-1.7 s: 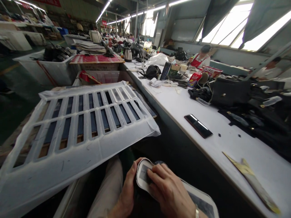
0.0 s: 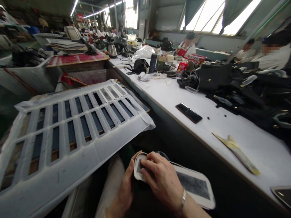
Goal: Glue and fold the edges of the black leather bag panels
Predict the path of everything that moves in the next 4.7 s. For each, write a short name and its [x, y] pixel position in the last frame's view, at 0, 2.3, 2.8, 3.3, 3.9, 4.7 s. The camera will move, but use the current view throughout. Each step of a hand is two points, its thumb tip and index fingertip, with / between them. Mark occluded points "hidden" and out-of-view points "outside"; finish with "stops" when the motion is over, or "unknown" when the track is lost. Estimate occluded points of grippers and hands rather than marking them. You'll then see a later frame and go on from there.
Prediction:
black leather bag with cream-edged base panel: [174, 180] hidden hidden [154, 170] [174, 179] [171, 179]

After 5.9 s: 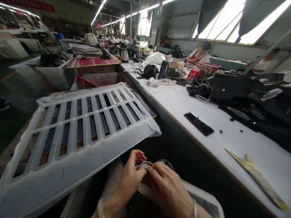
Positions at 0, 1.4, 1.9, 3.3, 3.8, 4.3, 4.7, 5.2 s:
black leather bag with cream-edged base panel: [180, 194] [181, 197] [181, 196] [186, 200] [176, 195] [180, 193] [182, 191] [179, 192]
right hand: [154, 178]/[148, 181] [145, 180]/[144, 177] [148, 182]/[148, 182] [147, 178]/[148, 178] [134, 175]/[137, 178] [218, 197]/[205, 201] [217, 199]/[195, 192] [207, 196]/[197, 188]

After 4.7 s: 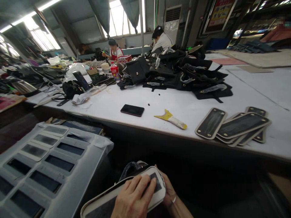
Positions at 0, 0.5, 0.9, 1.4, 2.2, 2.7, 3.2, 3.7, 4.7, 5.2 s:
black leather bag with cream-edged base panel: [125, 197] [126, 198] [126, 202] [126, 203] [126, 204] [123, 206] [121, 208] [121, 206] [121, 200] [121, 200]
left hand: [149, 193]/[155, 181] [153, 195]/[157, 179] [153, 192]/[159, 184] [152, 192]/[159, 181] [160, 201]/[163, 182] [148, 194]/[159, 181] [142, 173]/[149, 168] [131, 186]/[137, 173] [147, 192]/[158, 175] [145, 195]/[159, 176]
right hand: [156, 165]/[145, 174] [154, 167]/[148, 167] [155, 175]/[150, 172] [156, 169]/[150, 169] [153, 171]/[148, 174] [161, 175]/[154, 168] [157, 173]/[149, 168] [142, 175]/[140, 178] [153, 162]/[149, 178] [155, 166]/[147, 174]

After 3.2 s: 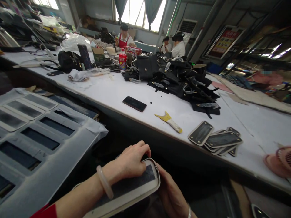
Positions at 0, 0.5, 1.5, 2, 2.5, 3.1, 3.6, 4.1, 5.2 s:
black leather bag with cream-edged base panel: [119, 191] [119, 189] [118, 184] [120, 184] [118, 186] [121, 185] [114, 190] [116, 190] [121, 185]
left hand: [143, 163]/[149, 159] [131, 172]/[136, 162] [144, 180]/[155, 167] [143, 182]/[156, 168] [139, 179]/[156, 176] [104, 170]/[112, 160] unknown
right hand: [158, 164]/[148, 159] [143, 164]/[139, 167] [152, 155]/[145, 168] [156, 158]/[145, 164] [154, 164]/[144, 160] [148, 166]/[144, 158] [155, 162]/[147, 155] [152, 165]/[148, 154] unknown

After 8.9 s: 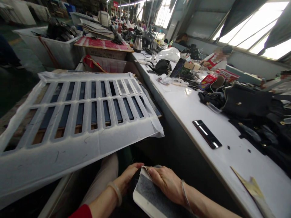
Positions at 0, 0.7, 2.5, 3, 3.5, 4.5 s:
black leather bag with cream-edged base panel: [163, 200] [179, 216] [178, 210] [172, 203] [178, 212] [175, 209]
right hand: [148, 168]/[146, 182] [177, 191]/[165, 178] outside outside unknown

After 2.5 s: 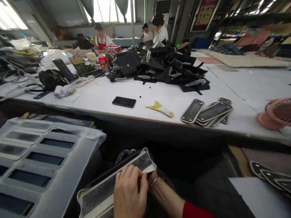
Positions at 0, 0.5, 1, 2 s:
left hand: [142, 173]/[143, 183] [141, 171]/[141, 182] [141, 171]/[142, 180] [122, 188]/[126, 193]
right hand: [147, 191]/[134, 192] [143, 186]/[137, 184] unknown

